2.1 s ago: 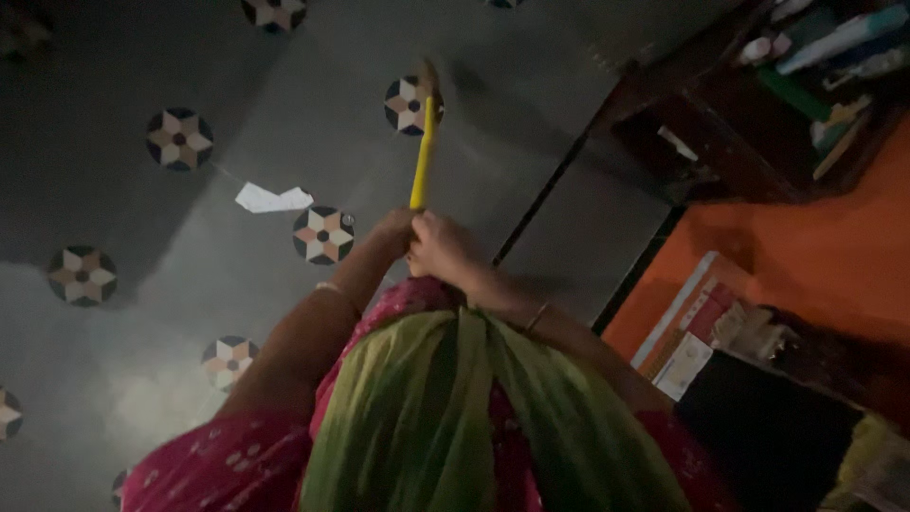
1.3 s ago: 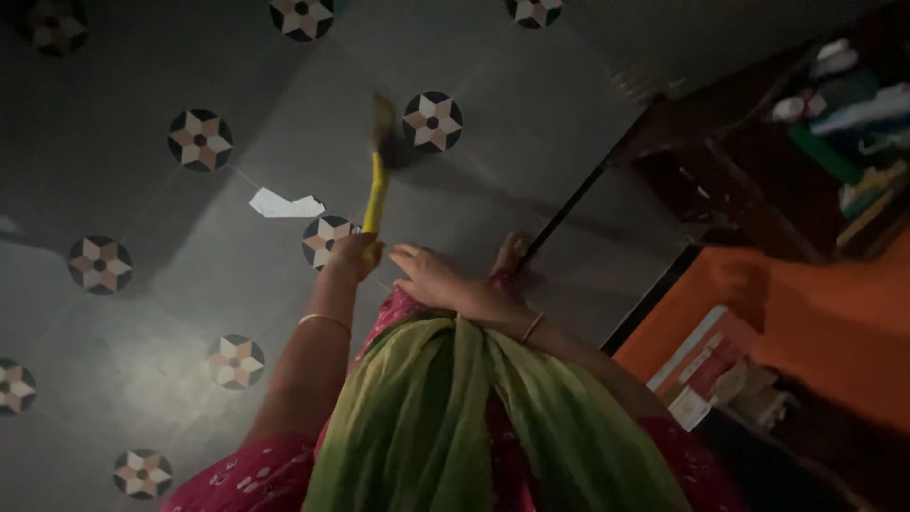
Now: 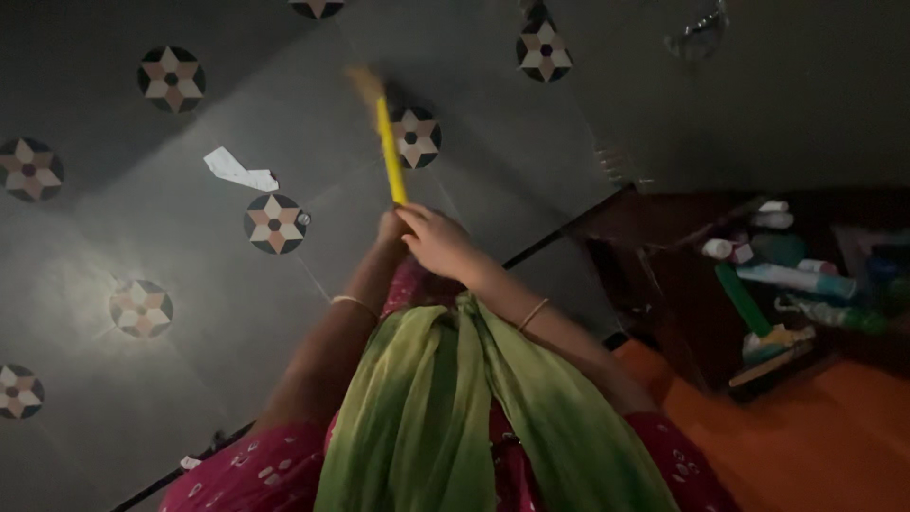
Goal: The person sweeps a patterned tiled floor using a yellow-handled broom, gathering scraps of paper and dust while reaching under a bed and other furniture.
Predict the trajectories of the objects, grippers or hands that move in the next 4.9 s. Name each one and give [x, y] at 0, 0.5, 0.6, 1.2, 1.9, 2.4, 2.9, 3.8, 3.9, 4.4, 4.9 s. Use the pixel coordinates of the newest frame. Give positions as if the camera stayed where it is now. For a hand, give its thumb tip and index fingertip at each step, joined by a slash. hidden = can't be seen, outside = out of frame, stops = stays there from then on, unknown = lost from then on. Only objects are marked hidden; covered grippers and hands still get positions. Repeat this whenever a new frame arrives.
yellow-handled broom: [387, 139] [479, 123] [452, 115] [352, 42] [510, 89] [430, 46] [568, 104] [407, 0] outside [350, 15] outside
left hand: [417, 230]/[412, 218] [436, 202]/[436, 187] [416, 194]/[418, 182] [367, 150]/[360, 139] [465, 168]/[464, 150] [435, 139]/[426, 131] [525, 146]/[518, 140] [445, 86]/[428, 91] [444, 90]/[431, 73] [358, 112]/[352, 104] [367, 60]/[350, 50]
right hand: [407, 236]/[404, 210] [429, 181]/[426, 164] [415, 186]/[413, 171] [400, 142]/[398, 123] [480, 160]/[471, 138] [484, 136]/[479, 115] [540, 128]/[530, 109] [466, 64]/[467, 35] [452, 52]/[455, 21] [420, 31]/[426, 2] [404, 19]/outside

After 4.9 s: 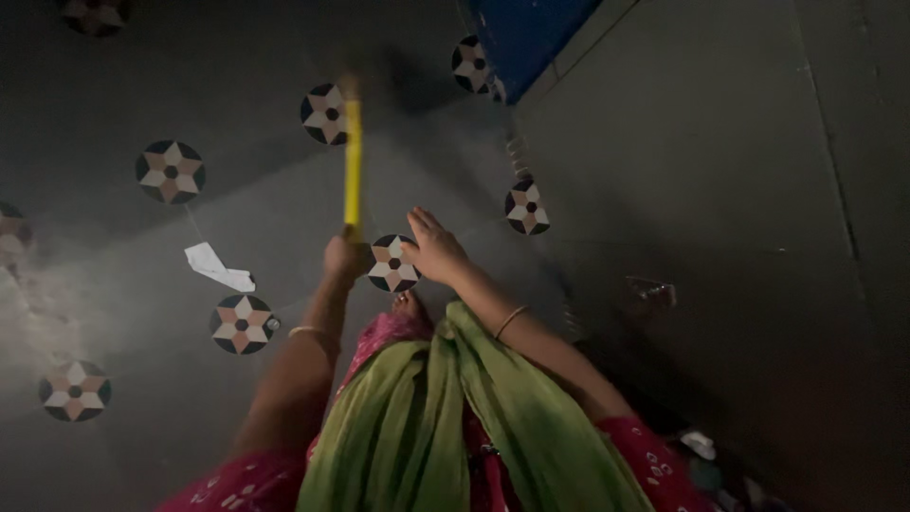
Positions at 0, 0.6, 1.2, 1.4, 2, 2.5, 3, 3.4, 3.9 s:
yellow-handled broom: [353, 156] [389, 178] [421, 125] [458, 132] [329, 142] [440, 116] [309, 109] [316, 83] [321, 123]
left hand: [364, 242]/[351, 227] [384, 257]/[373, 246] [427, 209]/[415, 201] [449, 199]/[440, 190] [367, 194]/[351, 197] [427, 185]/[416, 174] [320, 185]/[309, 182] [342, 177]/[334, 167] [321, 206]/[314, 197]
right hand: [404, 245]/[412, 212] [426, 232]/[426, 203] [444, 205]/[442, 175] [453, 189]/[450, 163] [445, 190]/[442, 162] [424, 174]/[419, 147] [374, 163]/[373, 135] [356, 148]/[355, 119] [345, 151]/[345, 124]

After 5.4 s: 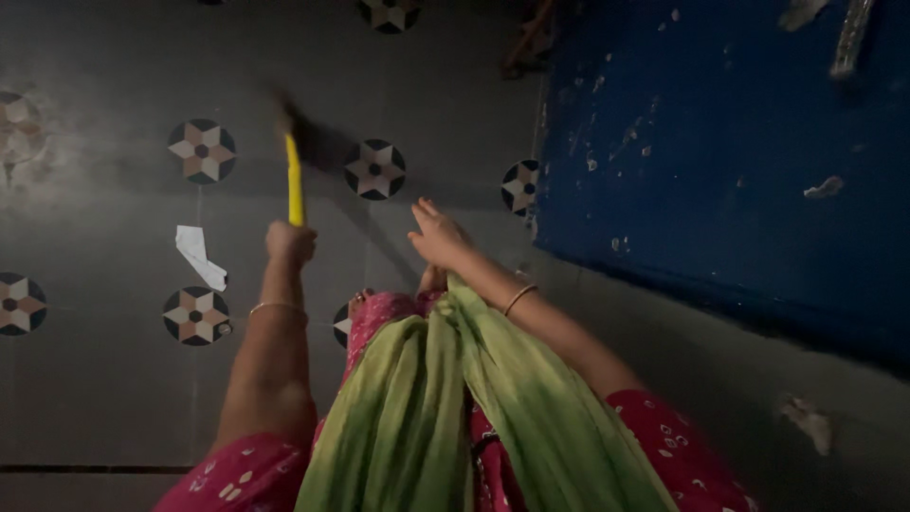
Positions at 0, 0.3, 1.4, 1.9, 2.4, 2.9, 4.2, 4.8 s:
yellow-handled broom: [294, 164] [421, 151] [328, 96] [380, 118] [225, 85] [425, 56] [342, 43] [188, 32]
left hand: [311, 236]/[299, 237] [373, 242]/[369, 231] [347, 181]/[337, 176] [350, 182]/[347, 179] [255, 159]/[242, 155] [391, 122]/[387, 106] [346, 108]/[333, 103] [248, 112]/[231, 104]
right hand: [413, 233]/[417, 203] [428, 227]/[435, 197] [423, 201]/[431, 174] [362, 170]/[368, 138] [345, 159]/[349, 132] [388, 132]/[381, 106] [357, 96]/[348, 74] [305, 93]/[296, 70]

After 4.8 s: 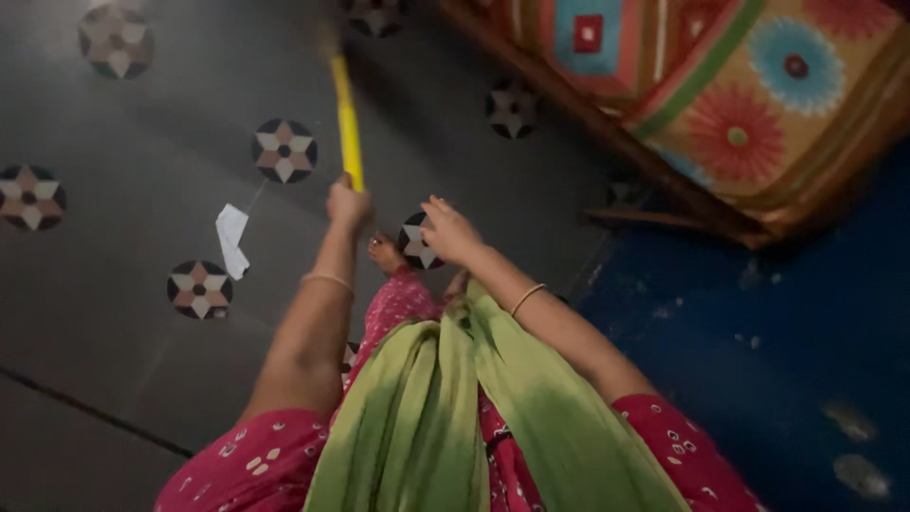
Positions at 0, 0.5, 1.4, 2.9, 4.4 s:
yellow-handled broom: [346, 110] [393, 158] [377, 160] [256, 183] [320, 274]
left hand: [360, 196]/[348, 178] [371, 225]/[363, 213] [340, 241]/[339, 227] [293, 244]/[297, 249] [367, 383]/[354, 357]
right hand: [424, 231]/[425, 203] [381, 232]/[377, 206] [329, 213]/[323, 185] [348, 167]/[326, 150] [340, 225]/[318, 216]

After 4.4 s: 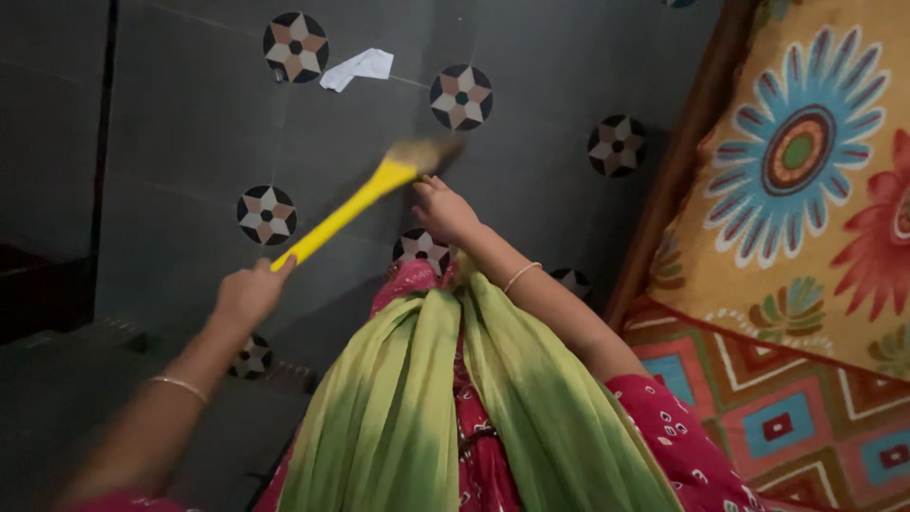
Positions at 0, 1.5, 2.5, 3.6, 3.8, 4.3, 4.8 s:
yellow-handled broom: [363, 196] [365, 183] [304, 198] [221, 98] [237, 105] [283, 15] [191, 140]
left hand: [271, 281]/[292, 257] [393, 225]/[393, 228] [337, 213]/[334, 215] [262, 171]/[263, 174] [276, 166]/[275, 168] [285, 108]/[280, 110] [239, 168]/[240, 172]
right hand: [417, 209]/[418, 183] [428, 222]/[429, 196] [421, 205]/[416, 178] [328, 137]/[327, 111] [320, 135]/[321, 111] [325, 144]/[323, 119] [297, 131]/[293, 105]

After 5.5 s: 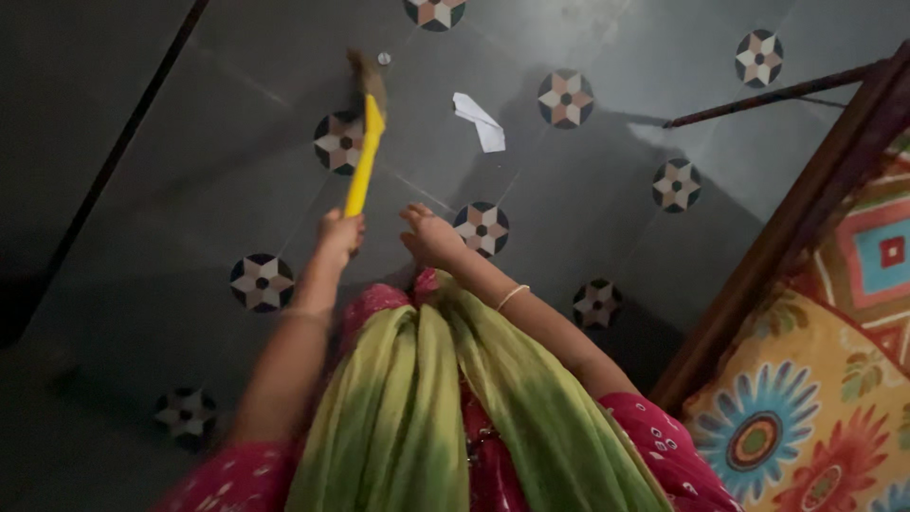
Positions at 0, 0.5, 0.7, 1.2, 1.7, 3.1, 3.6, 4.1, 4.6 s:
yellow-handled broom: [370, 142] [322, 150] [353, 119] [339, 68] [315, 91] [311, 6] [163, 68] outside outside
left hand: [360, 217]/[356, 219] [347, 216]/[345, 219] [377, 196]/[371, 198] [339, 164]/[338, 164] [346, 173]/[339, 176] [300, 87]/[299, 87] [216, 126]/[215, 135] [303, 76]/[293, 75] [220, 63]/[223, 69]
right hand: [405, 238]/[404, 211] [417, 213]/[416, 189] [414, 211]/[413, 187] [396, 182]/[399, 157] [367, 168]/[370, 143] [300, 129]/[298, 98] [276, 130]/[276, 102] [302, 115]/[291, 84] [305, 50]/[300, 26]

